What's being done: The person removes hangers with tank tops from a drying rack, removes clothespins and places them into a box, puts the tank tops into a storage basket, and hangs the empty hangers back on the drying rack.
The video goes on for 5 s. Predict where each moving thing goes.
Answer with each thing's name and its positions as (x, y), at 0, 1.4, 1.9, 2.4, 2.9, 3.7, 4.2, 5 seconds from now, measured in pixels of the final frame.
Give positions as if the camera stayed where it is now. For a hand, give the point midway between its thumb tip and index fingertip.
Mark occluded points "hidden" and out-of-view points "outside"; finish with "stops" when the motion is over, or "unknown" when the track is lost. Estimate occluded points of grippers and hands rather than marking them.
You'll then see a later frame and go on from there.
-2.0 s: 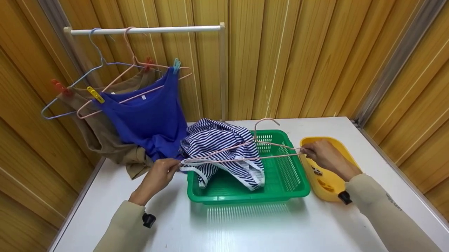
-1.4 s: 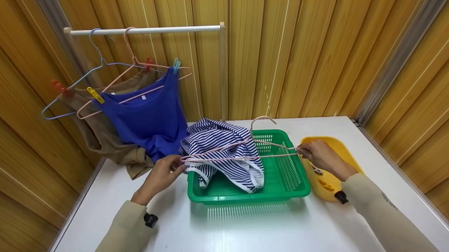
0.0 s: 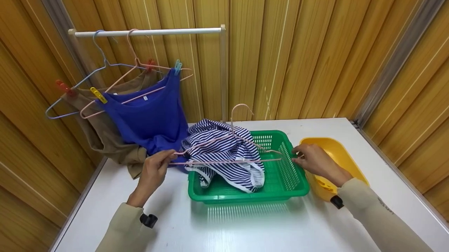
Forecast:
pink wire hanger: (228, 147) (166, 97) (162, 79) (174, 70) (180, 79) stops
left hand: (179, 156) (118, 134) (122, 115) (139, 101) (146, 106) (165, 109) (197, 147) (205, 163)

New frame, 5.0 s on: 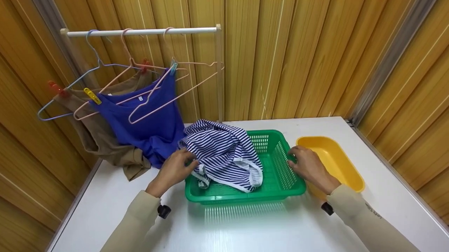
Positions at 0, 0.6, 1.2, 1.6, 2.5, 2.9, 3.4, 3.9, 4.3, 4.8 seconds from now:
left hand: (202, 164) (212, 169) (200, 145) (196, 146) (193, 148) (204, 140) (216, 158) (206, 132) (200, 140) (193, 142)

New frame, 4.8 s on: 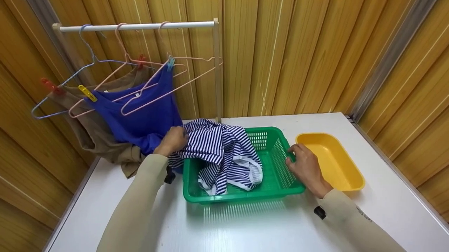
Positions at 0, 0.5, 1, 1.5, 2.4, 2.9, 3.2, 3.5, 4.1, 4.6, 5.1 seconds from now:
navy and white striped tank top: (221, 154) (222, 151) (228, 158) (230, 161) (226, 164) (232, 169) (231, 174) (232, 168) stops
left hand: (190, 139) (198, 119) (231, 143) (231, 169) (200, 146) (244, 147) (254, 161) (246, 134) (172, 89) (115, 89) (86, 93)

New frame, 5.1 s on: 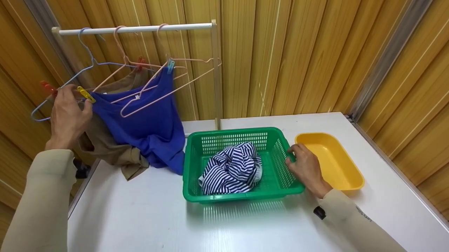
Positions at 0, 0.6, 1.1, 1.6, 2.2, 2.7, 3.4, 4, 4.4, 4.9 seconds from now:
pink wire hanger: (127, 80) (129, 81) (131, 82) (133, 80) (119, 65) (114, 70) (87, 77) (106, 87) (129, 102) (141, 114)
blue tank top: (144, 122) (147, 123) (149, 122) (148, 123) (138, 117) (136, 121) (125, 134) (131, 147) (138, 153) (140, 159)
light blue clothespin: (170, 67) (170, 65) (172, 63) (171, 63) (160, 42) (160, 46) (146, 46) (176, 60) (200, 78) (214, 95)
yellow clothespin: (86, 94) (93, 99) (99, 102) (97, 96) (78, 86) (69, 93) (25, 112) (31, 123) (48, 129) (56, 134)
left hand: (86, 95) (98, 111) (106, 113) (102, 106) (85, 97) (74, 102) (30, 125) (37, 136) (52, 140) (59, 148)

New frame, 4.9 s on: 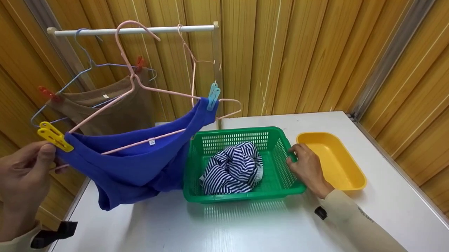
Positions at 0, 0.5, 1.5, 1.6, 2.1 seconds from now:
pink wire hanger: (142, 115) (145, 127) (189, 92) (194, 90) (222, 81)
blue tank top: (138, 162) (139, 173) (179, 147) (182, 144) (205, 138)
light blue clothespin: (213, 96) (220, 112) (251, 76) (258, 73) (283, 64)
yellow clothespin: (55, 137) (56, 147) (118, 113) (125, 111) (159, 101)
left hand: (60, 149) (60, 158) (122, 124) (129, 121) (162, 111)

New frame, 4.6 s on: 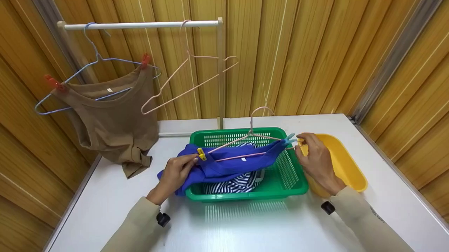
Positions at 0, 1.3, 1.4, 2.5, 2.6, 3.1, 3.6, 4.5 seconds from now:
blue tank top: (220, 166) (221, 166) (221, 166) (220, 166) (221, 166) (221, 167) (220, 168) (206, 175)
light blue clothespin: (289, 139) (290, 142) (291, 141) (316, 163) (315, 167) stops
right hand: (299, 143) (299, 140) (302, 138) (319, 160) (319, 158) (297, 151) (245, 157) (196, 160)

